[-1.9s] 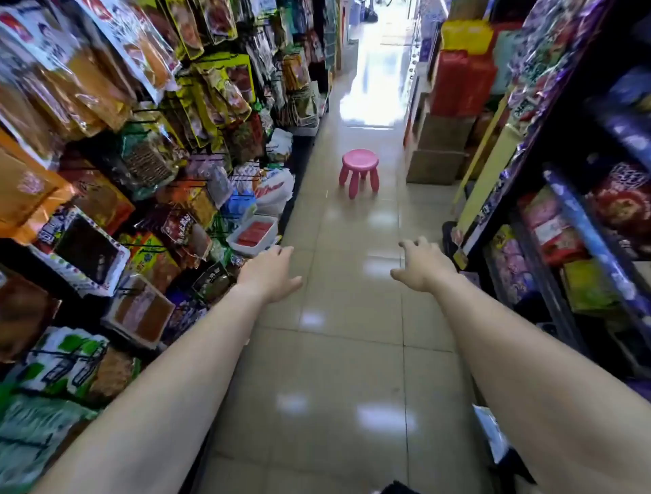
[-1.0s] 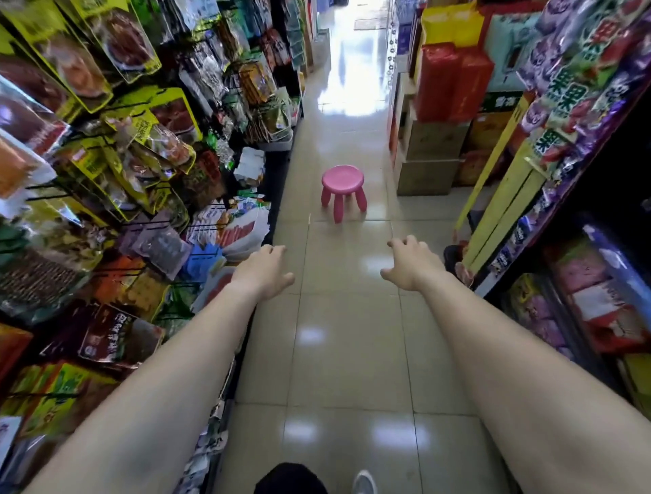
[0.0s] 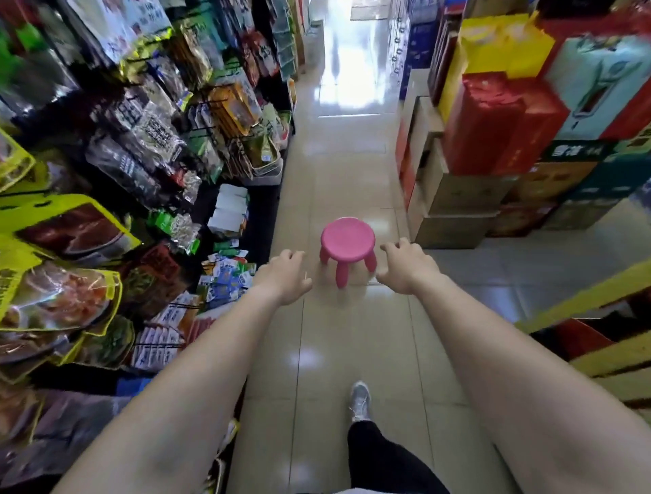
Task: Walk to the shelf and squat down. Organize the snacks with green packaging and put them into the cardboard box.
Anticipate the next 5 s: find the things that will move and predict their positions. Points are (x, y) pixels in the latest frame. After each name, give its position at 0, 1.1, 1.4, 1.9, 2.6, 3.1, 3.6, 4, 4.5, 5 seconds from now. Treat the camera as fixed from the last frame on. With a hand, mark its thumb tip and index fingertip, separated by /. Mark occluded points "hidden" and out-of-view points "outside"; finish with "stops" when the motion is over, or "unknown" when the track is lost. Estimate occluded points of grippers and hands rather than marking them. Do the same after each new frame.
left hand: (309, 279)/(301, 254) (257, 107)/(251, 102) (268, 91)/(263, 87) (288, 54)/(284, 51) (293, 39)/(287, 39) (273, 65)/(261, 69) (259, 102)/(245, 109) (253, 123)/(239, 133) (243, 216)/(230, 223) (257, 235)/(245, 240)
right hand: (377, 274)/(385, 251) (297, 102)/(303, 95) (298, 89)/(304, 83) (315, 53)/(322, 49) (314, 36)/(316, 33) (281, 59)/(273, 60) (262, 85)/(251, 89) (255, 108)/(241, 114) (246, 202)/(232, 203) (261, 220)/(248, 219)

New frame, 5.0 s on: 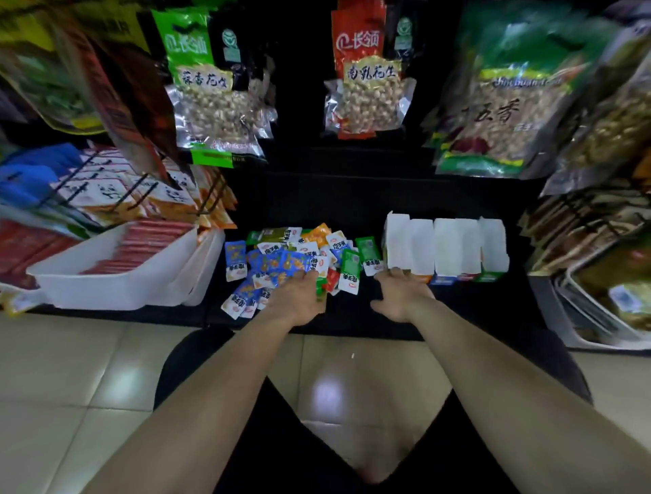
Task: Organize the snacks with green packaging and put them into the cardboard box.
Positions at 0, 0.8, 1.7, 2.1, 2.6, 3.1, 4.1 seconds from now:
green snack packet stack: (350, 270) (350, 270) (336, 280) (320, 282) (321, 292) (317, 288) (337, 295)
green snack packet: (369, 255) (369, 255) (368, 249) (369, 278) (364, 317) (363, 297) (344, 310)
left hand: (324, 301)/(314, 275) (330, 290)/(325, 271) (334, 279)/(331, 280) (318, 280)/(316, 281) (319, 290)/(317, 291) (317, 287)/(314, 287) (340, 295)/(332, 291)
right hand: (372, 304)/(378, 273) (343, 295)/(350, 271) (364, 265)/(363, 252) (360, 302)/(362, 285) (362, 320)/(376, 304) (363, 303)/(368, 292) (350, 300)/(360, 283)

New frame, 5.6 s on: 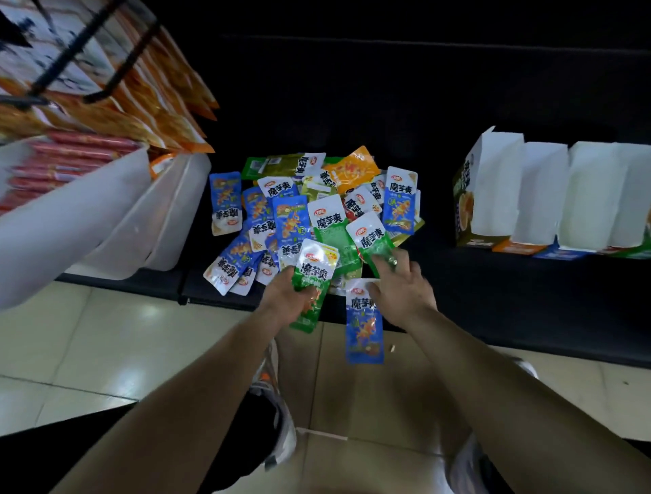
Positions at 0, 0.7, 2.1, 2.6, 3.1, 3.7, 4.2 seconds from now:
green snack packet stack: (313, 282) (334, 262) (284, 256) (302, 265) (345, 257) (423, 255) (462, 258)
green snack packet: (372, 242) (406, 229) (358, 231) (355, 239) (374, 256) hidden hidden
left hand: (317, 286)/(301, 275) (337, 265)/(318, 251) (276, 256)/(272, 252) (294, 265)/(287, 257) (344, 253)/(332, 244) (419, 243)/(402, 243) (468, 256)/(453, 240)
right hand: (367, 284)/(375, 255) (411, 259)/(420, 234) (359, 248)/(369, 230) (361, 269)/(380, 238) (378, 266)/(383, 265) (437, 277)/(436, 261) (473, 267)/(458, 263)

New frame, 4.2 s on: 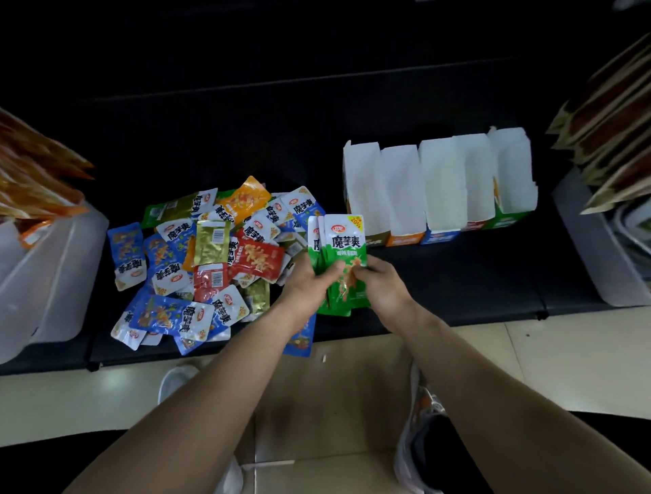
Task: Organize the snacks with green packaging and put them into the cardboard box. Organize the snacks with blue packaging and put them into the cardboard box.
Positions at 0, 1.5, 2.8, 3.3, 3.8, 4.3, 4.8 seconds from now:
green snack packet stack: (340, 262) (535, 148) (501, 158) stops
blue snack packet stack: (301, 334) (301, 334) (301, 334) (301, 334) (282, 298) (276, 310) (272, 319)
blue snack packet: (303, 206) (303, 206) (303, 206) (303, 206) (303, 206) (323, 243) (334, 295)
left hand: (340, 259)/(331, 247) (536, 157)/(515, 129) (245, 257)/(237, 240) (257, 315)/(254, 306) (284, 296)/(271, 291) (277, 299)/(275, 305) (277, 311)/(268, 316)
right hand: (353, 268)/(339, 267) (489, 256)/(485, 259) (343, 198)/(348, 197) (287, 323)/(323, 294) (288, 291)/(288, 286) (315, 288)/(325, 257) (335, 314)/(359, 292)

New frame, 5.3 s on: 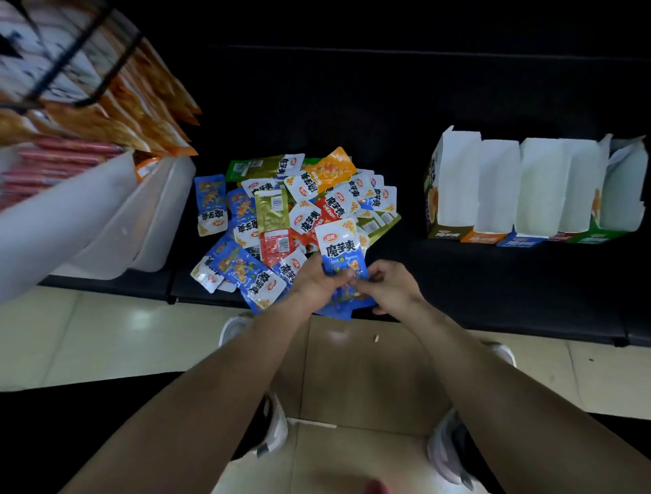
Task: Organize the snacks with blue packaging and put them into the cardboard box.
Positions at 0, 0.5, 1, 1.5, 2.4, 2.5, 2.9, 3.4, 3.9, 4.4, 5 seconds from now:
blue snack packet stack: (341, 270) (204, 276) (219, 266) (276, 269) (247, 265) (262, 266) (273, 272) (190, 265) (182, 278) (191, 271) (217, 253)
blue snack packet: (250, 275) (244, 269) (276, 236) (280, 242) hidden hidden hidden hidden hidden hidden hidden
left hand: (355, 268)/(342, 263) (210, 282)/(203, 275) (224, 272)/(217, 264) (271, 244)/(275, 244) (252, 260)/(243, 249) (266, 262)/(258, 248) (267, 258)/(267, 257) (198, 265)/(193, 259) (188, 272)/(181, 268) (195, 264)/(187, 260) (215, 239)/(211, 245)
right hand: (347, 278)/(360, 281) (249, 291)/(268, 260) (294, 246)/(297, 232) (277, 239)/(291, 233) (314, 264)/(311, 262) (310, 256)/(311, 251) (297, 250)/(303, 243) (238, 256)/(224, 242) (238, 288)/(228, 247) (221, 214)/(228, 212) (218, 244)/(235, 247)

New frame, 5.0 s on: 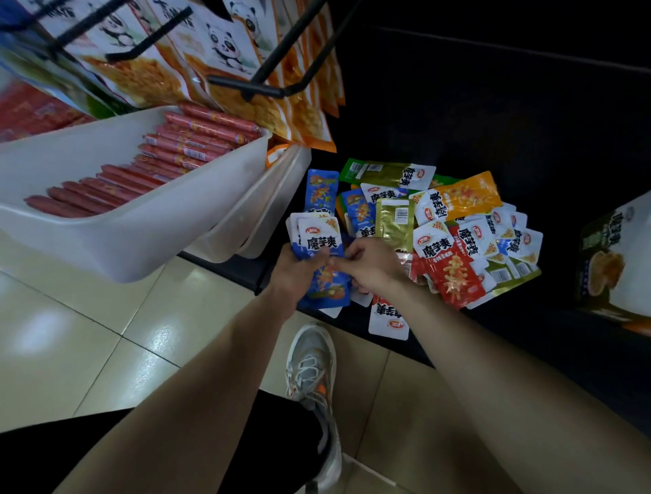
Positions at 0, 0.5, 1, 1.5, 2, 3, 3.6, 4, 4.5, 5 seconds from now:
blue snack packet stack: (320, 260) (285, 272) (295, 259) (530, 298) outside outside outside outside outside outside
left hand: (326, 246)/(316, 250) (290, 262)/(280, 260) (301, 248)/(296, 250) (536, 277)/(507, 257) outside outside outside outside outside outside
right hand: (330, 253)/(345, 261) (344, 285)/(317, 254) (351, 206)/(360, 201) (588, 326)/(591, 293) outside outside outside outside outside outside

